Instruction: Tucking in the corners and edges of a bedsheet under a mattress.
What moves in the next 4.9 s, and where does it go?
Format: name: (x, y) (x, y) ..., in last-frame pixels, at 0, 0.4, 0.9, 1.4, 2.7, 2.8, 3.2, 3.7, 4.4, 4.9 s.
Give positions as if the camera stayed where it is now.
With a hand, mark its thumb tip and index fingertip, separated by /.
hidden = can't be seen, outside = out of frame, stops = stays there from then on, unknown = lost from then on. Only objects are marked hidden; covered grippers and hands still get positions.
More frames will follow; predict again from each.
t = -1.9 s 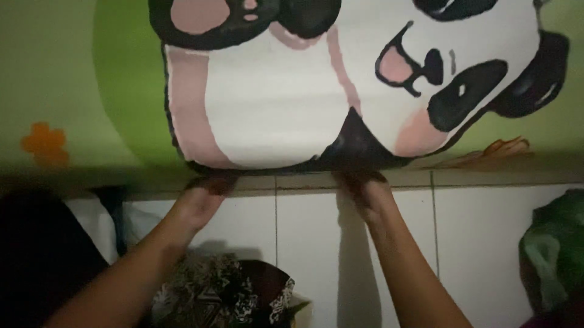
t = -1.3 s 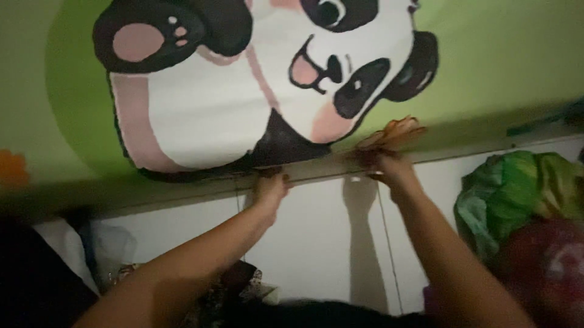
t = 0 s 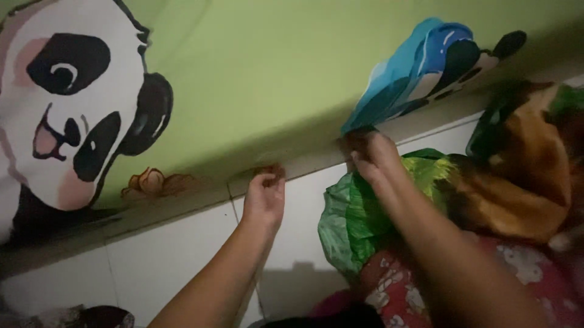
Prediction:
green panda-print bedsheet: (255, 96) (249, 88) (226, 105) (268, 91) outside stops
left hand: (271, 173)/(271, 168) (260, 165)/(269, 166) (358, 137)/(350, 137) (395, 125)/(379, 136) unknown
right hand: (357, 128)/(351, 126) (371, 126)/(362, 121) (443, 107)/(441, 100) (446, 86)/(403, 91) unknown

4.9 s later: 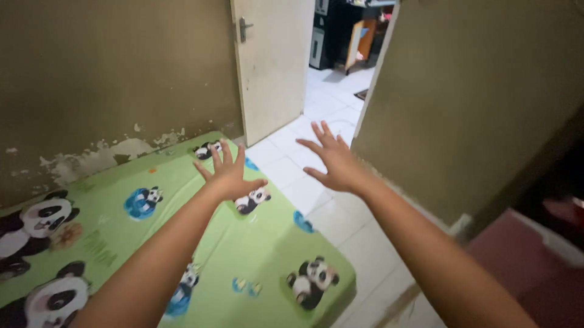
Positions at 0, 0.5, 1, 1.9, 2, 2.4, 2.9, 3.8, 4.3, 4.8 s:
green panda-print bedsheet: (173, 241) (173, 241) (173, 241) (173, 241) (173, 241) (173, 241) (173, 241) (173, 241) (271, 228) (278, 232)
left hand: (266, 186)/(238, 143) (277, 141)/(246, 116) (273, 106)/(237, 74) (296, 107)/(267, 101) (297, 111)/(269, 107) (274, 114)/(246, 114) (269, 97)/(250, 97) (306, 198)/(308, 208) (311, 238)/(311, 241) (312, 232)/(310, 239)
right hand: (305, 171)/(298, 140) (336, 130)/(327, 109) (299, 100)/(286, 76) (316, 77)/(305, 68) (314, 79)/(303, 70) (295, 77)/(284, 71) (274, 62)/(263, 55) (299, 164)/(292, 168) (286, 212)/(289, 217) (283, 215)/(282, 218)

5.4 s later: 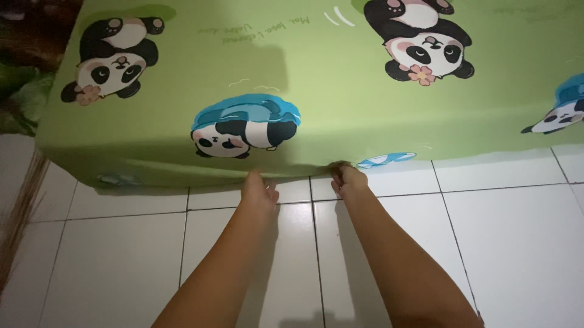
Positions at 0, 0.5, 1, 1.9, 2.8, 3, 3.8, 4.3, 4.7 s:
green panda-print bedsheet: (310, 91) (300, 93) (312, 117) (323, 129) (319, 128) (309, 108) (294, 111) (269, 112) (243, 110)
left hand: (257, 169)/(257, 174) (227, 156)/(243, 157) (236, 179)/(250, 169) (256, 175)/(265, 180) (247, 180)/(251, 191) (161, 174)/(174, 171) (175, 166)/(169, 164) (169, 154)/(180, 156) (120, 161)/(164, 156)
right hand: (341, 165)/(339, 164) (387, 165)/(364, 146) (403, 167)/(382, 158) (421, 166)/(412, 164) (477, 162)/(460, 161) (470, 147)/(451, 146) (404, 155)/(418, 163) (279, 150)/(274, 152) (296, 139)/(274, 141)

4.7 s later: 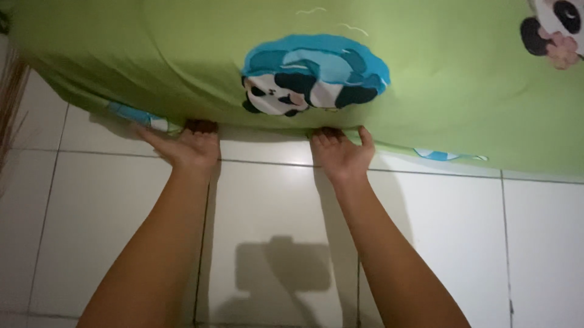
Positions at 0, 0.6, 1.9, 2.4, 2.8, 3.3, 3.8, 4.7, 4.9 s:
green panda-print bedsheet: (301, 73) (282, 74) (286, 57) (309, 49) (321, 37) (359, 53) (423, 36) (486, 51) (499, 46)
left hand: (135, 119)/(184, 114) (137, 125)/(179, 115) (145, 132)/(139, 129) (168, 137)/(159, 134) (155, 110)/(140, 106) (208, 144)/(183, 140) (383, 144)/(378, 149) (509, 166)/(485, 129) (510, 164)/(482, 133)
right hand: (362, 123)/(328, 119) (356, 125)/(328, 111) (343, 119)/(328, 109) (365, 132)/(374, 138) (373, 121)/(363, 126) (382, 145)/(374, 151) (505, 176)/(494, 155) (512, 152)/(527, 128) (548, 163)/(551, 136)

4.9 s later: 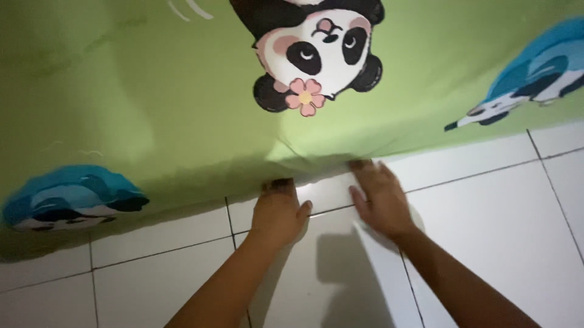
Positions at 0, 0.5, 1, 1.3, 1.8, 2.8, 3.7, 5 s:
green panda-print bedsheet: (260, 96) (273, 104) (255, 88) (267, 82) (273, 92) (104, 122) (35, 171) (76, 144)
left hand: (310, 203)/(287, 175) (329, 206)/(302, 170) (340, 203)/(322, 183) (360, 198)/(347, 168) (289, 207)/(287, 193) (12, 264)/outside outside outside
right hand: (347, 192)/(347, 162) (358, 164)/(372, 143) (427, 157)/(426, 151) (412, 150)/(422, 134) (426, 151)/(433, 137) (122, 268)/(122, 244) (60, 268)/(65, 256) (37, 280)/(10, 251)

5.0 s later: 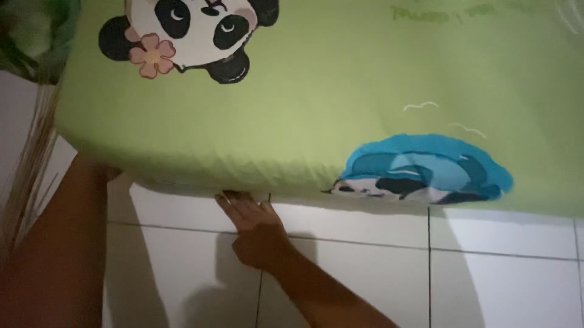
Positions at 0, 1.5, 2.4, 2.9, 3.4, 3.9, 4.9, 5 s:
green panda-print bedsheet: (319, 100) (545, 120) outside outside outside outside outside outside
left hand: (142, 168)/(128, 163) (484, 213)/(474, 211) outside (575, 146)/outside (567, 145)/outside (550, 133)/(568, 93) outside outside
right hand: (241, 235)/(223, 192) outside/(546, 208) outside outside outside outside outside outside

